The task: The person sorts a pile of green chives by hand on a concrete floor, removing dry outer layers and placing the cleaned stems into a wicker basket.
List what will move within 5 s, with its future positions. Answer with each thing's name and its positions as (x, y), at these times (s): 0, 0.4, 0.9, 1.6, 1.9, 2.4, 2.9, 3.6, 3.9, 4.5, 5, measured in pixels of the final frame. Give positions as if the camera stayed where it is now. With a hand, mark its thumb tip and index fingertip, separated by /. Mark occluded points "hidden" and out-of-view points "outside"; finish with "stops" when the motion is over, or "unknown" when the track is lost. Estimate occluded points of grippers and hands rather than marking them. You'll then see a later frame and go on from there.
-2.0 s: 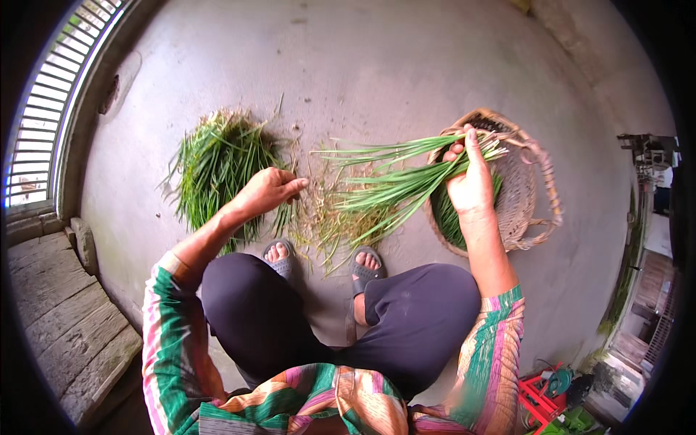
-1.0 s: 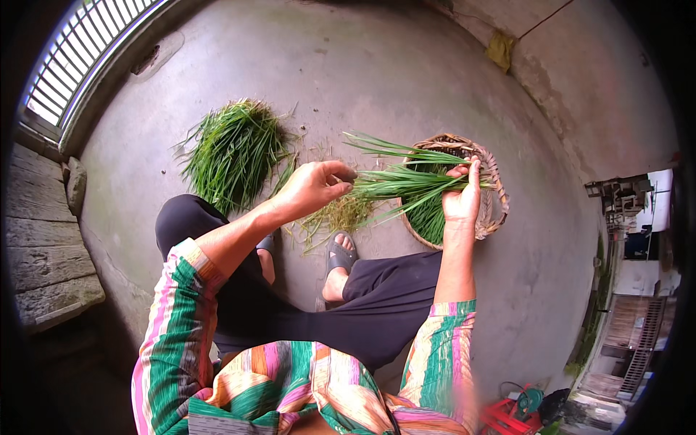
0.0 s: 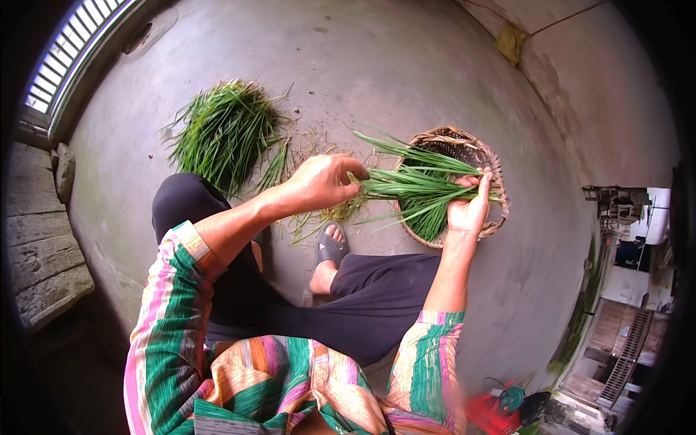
thick bunch of green chives: (428, 185) (427, 182) (430, 166) (449, 155) (453, 157) (446, 161) (448, 167) (444, 164) (443, 163) (443, 173) (388, 178)
left hand: (355, 186)/(361, 176) (361, 178)/(361, 171) (359, 148)/(355, 150) (354, 168)/(360, 174) (362, 184)/(366, 187) (372, 215)/(378, 209) (377, 223)/(377, 216) (375, 218)/(373, 216) (374, 198)/(371, 206) (352, 177)/(337, 173) (387, 174)/(380, 163)
right hand: (493, 175)/(486, 168) (493, 175)/(487, 166) (494, 163)/(486, 154) (509, 153)/(503, 147) (517, 163)/(515, 154) (514, 159)/(512, 152) (511, 160)/(508, 151) (506, 158)/(503, 150) (510, 162)/(505, 153) (487, 160)/(481, 152) (408, 149)/(403, 143)

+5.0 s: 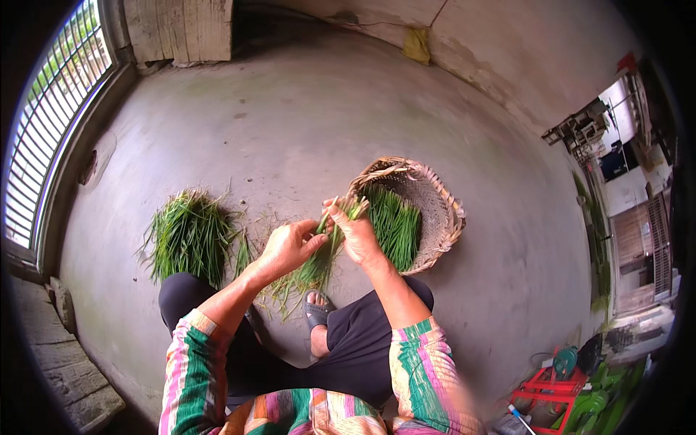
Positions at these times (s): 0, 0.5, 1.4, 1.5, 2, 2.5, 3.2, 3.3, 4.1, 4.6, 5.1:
thick bunch of green chives: (326, 241) (324, 251) (316, 274) (316, 272) (329, 279) (295, 266) (271, 230) (279, 234) (391, 263) (424, 244) (412, 243)
left hand: (324, 238)/(317, 231) (318, 243)/(307, 242) (314, 239)/(309, 229) (313, 236)/(308, 227) (323, 237)/(317, 221) (268, 204)/(275, 209) (229, 165)/(236, 156) (241, 167)/(249, 159) (299, 201)/(302, 191) (289, 256)/(292, 252) (274, 257)/(276, 254)
right hand: (332, 210)/(327, 206) (320, 223)/(314, 223) (309, 247)/(306, 239) (308, 245)/(305, 238) (315, 262)/(314, 260) (282, 276)/(275, 278) (376, 240)/(376, 237) (381, 223)/(379, 219) (377, 236)/(377, 235) (423, 230)/(427, 229) (416, 233)/(423, 230)

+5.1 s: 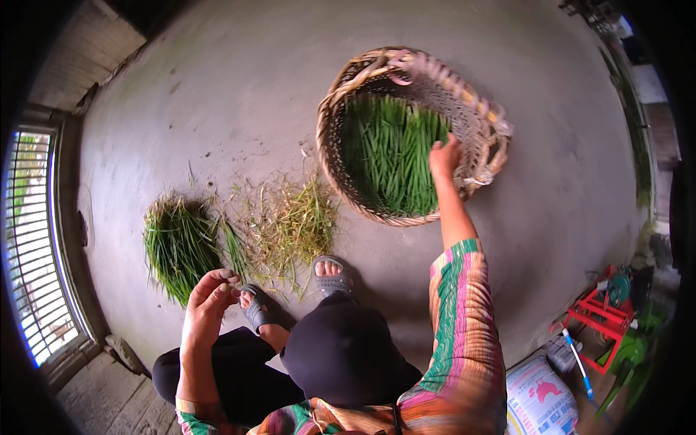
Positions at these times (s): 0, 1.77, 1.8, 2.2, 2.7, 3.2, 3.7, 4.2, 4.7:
small bunch of chive stems: (234, 246) (234, 246) (234, 246) (234, 246) (234, 246) (249, 243) (200, 249) (206, 311) (230, 315)
left hand: (226, 285)/(231, 275) (339, 330)/(346, 312) (339, 332)/(347, 315) (228, 411)/(221, 399) (205, 292)/(210, 286) (246, 230)/(236, 230) (197, 243)/(203, 245) (202, 310)/(215, 307) (239, 327)/(235, 316)
right hand: (436, 144)/(446, 136) (319, 307)/(317, 295) (319, 308)/(316, 295) (400, 242)/(402, 231) (302, 322)/(298, 315) (293, 326)/(289, 316) (261, 308)/(257, 298) (237, 275)/(234, 256) (253, 313)/(252, 298)

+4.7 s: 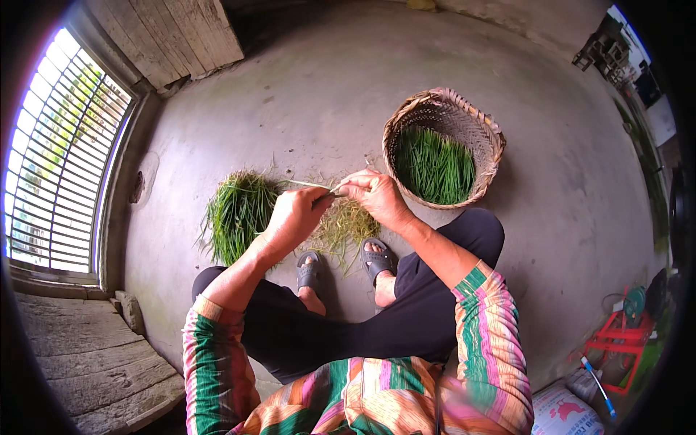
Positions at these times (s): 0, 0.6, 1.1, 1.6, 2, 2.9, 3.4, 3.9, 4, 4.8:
small bunch of chive stems: (324, 195) (324, 182) (309, 181) (314, 194) (342, 184) (335, 195) (346, 170) (401, 137) (400, 138) (374, 142)
left hand: (330, 200)/(328, 196) (323, 185)/(321, 185) (316, 179)/(316, 181) (320, 179)/(325, 188) (320, 180)/(329, 186) (336, 173)/(340, 180) (340, 164)/(344, 171) (300, 149)/(304, 155) (300, 145)/(305, 153) (322, 166)/(323, 167)
right hand: (344, 192)/(344, 186) (347, 182)/(351, 169) (365, 150)/(364, 151) (356, 178)/(351, 166) (375, 150)/(370, 152) (348, 159)/(340, 158) (366, 139)/(357, 140) (427, 112)/(418, 108) (427, 113)/(419, 108) (410, 115)/(402, 110)

